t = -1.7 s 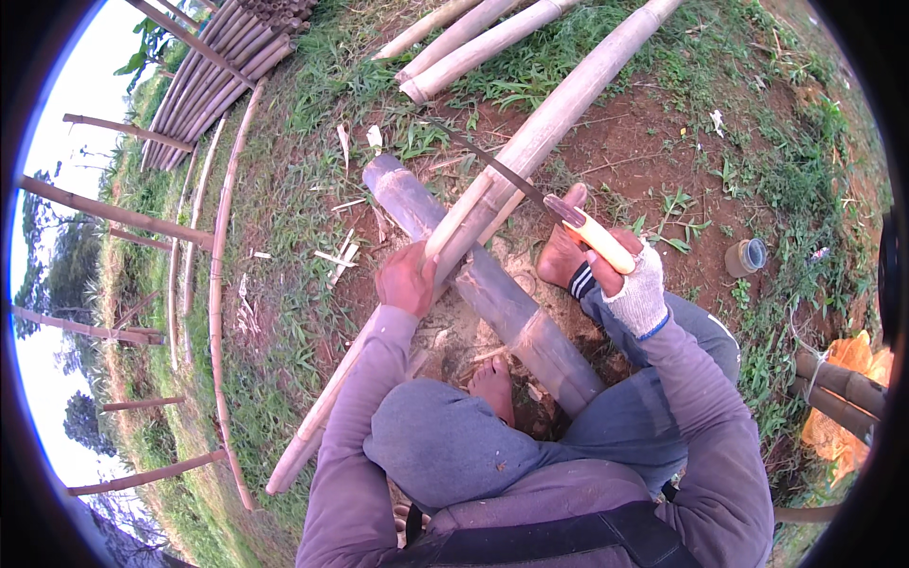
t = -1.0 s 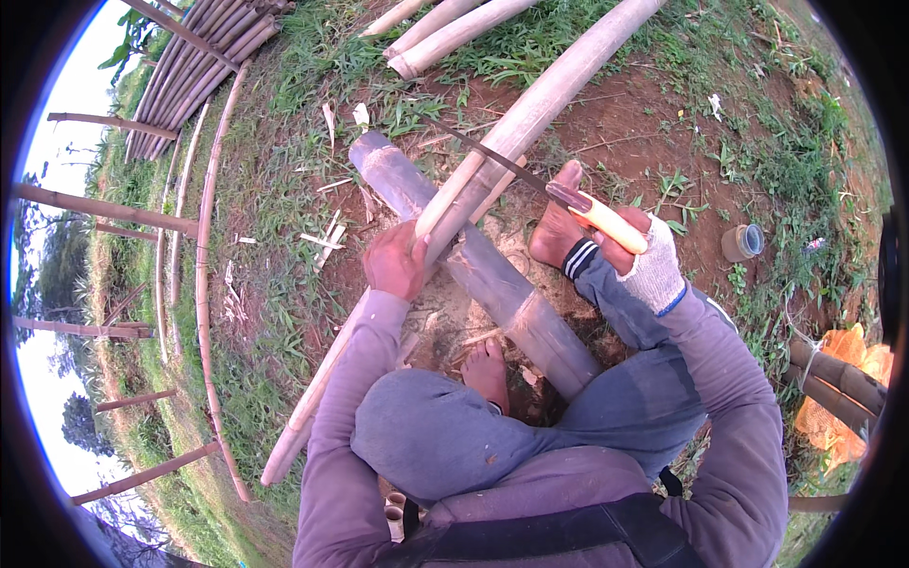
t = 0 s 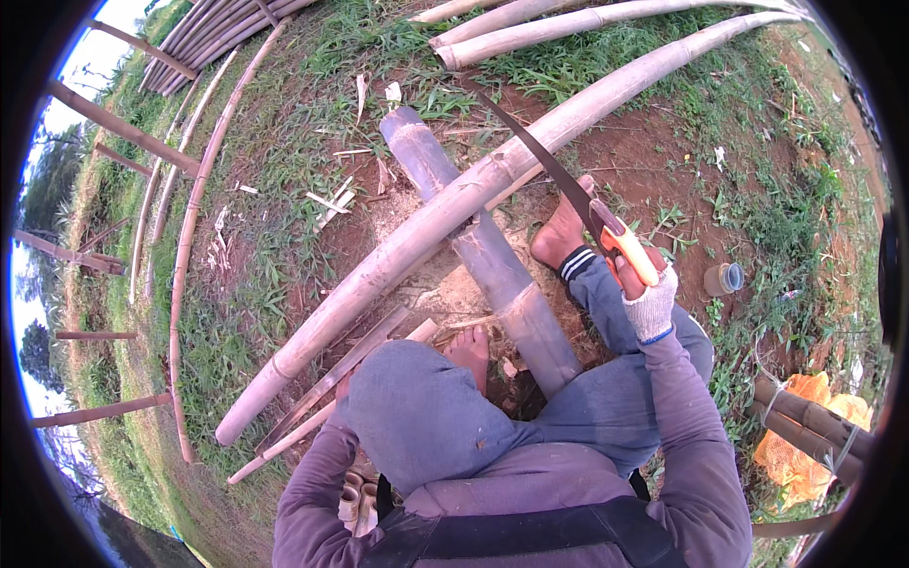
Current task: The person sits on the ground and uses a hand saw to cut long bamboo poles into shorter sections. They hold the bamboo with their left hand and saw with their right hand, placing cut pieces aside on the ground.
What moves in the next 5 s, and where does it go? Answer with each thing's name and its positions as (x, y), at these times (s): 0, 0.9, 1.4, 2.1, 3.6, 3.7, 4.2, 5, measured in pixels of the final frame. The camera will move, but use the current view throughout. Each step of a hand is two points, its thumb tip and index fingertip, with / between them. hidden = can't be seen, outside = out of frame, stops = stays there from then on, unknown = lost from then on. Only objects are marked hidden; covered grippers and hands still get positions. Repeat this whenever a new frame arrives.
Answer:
hand saw with orange handle: (579, 200) (553, 242) (465, 267) (467, 296) (464, 303) (480, 303) (496, 316) (415, 228)
long thick bamboo pole: (476, 187) (425, 233) (395, 255) (382, 264) (377, 275) (377, 269) (381, 263) (383, 262)
thin bamboo stick: (315, 420) (257, 467) stops
left hand: (387, 381)/(376, 356) (353, 329)/(333, 285) (336, 338)/(317, 302) (337, 339)/(317, 304) (344, 339)/(323, 306) (341, 341)/(320, 309) stops
right hand: (619, 260)/(623, 250) (596, 306)/(602, 304) (502, 325)/(519, 293) (505, 353)/(516, 318) (505, 346)/(520, 306) (514, 359)/(527, 320) (528, 379)/(541, 341) (455, 267)/(460, 237)

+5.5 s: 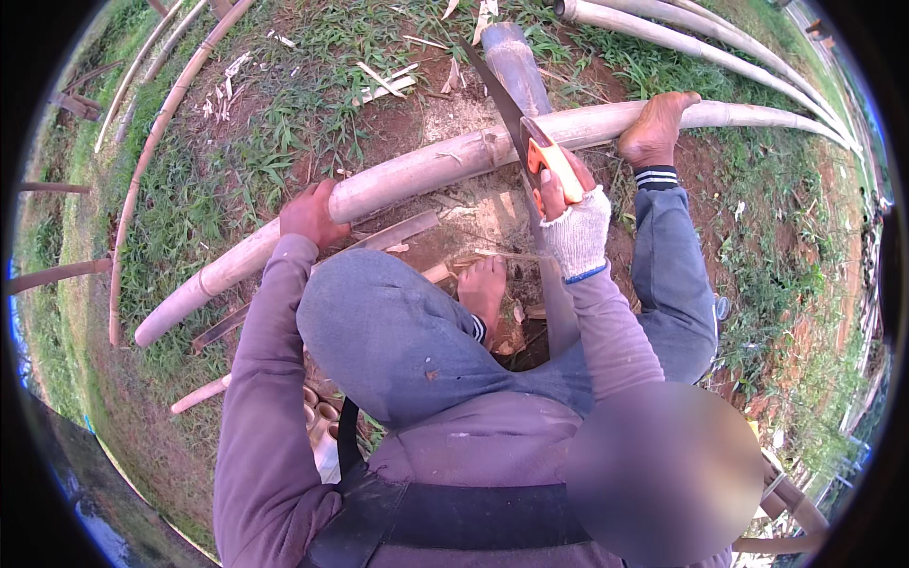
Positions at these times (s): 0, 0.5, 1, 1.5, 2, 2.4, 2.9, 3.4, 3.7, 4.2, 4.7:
hand saw with orange handle: (523, 132) (514, 123) (520, 131) (519, 149) (538, 169) (570, 269) (566, 268) (564, 263) (516, 133) stops
right hand: (544, 190)/(554, 166) (546, 186)/(555, 164) (549, 199)/(563, 171) (557, 216)/(569, 190) (562, 239)/(574, 210) (592, 339)/(602, 303) (589, 339)/(601, 303) (589, 333)/(603, 298) (534, 180)/(541, 159) (545, 183)/(552, 163) (539, 193)/(548, 171)

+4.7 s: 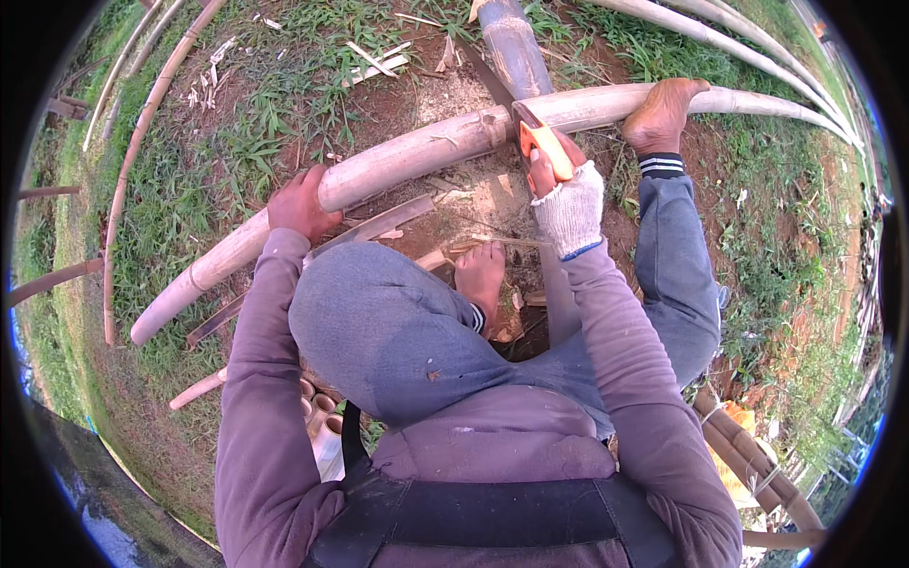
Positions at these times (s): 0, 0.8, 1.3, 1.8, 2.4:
hand saw with orange handle: (518, 115) (568, 253) (561, 244) (559, 236) (565, 259)
right hand: (546, 179)/(556, 155) (591, 317)/(599, 285) (590, 316)/(607, 277) (581, 302)/(598, 265) (578, 321)/(599, 284)

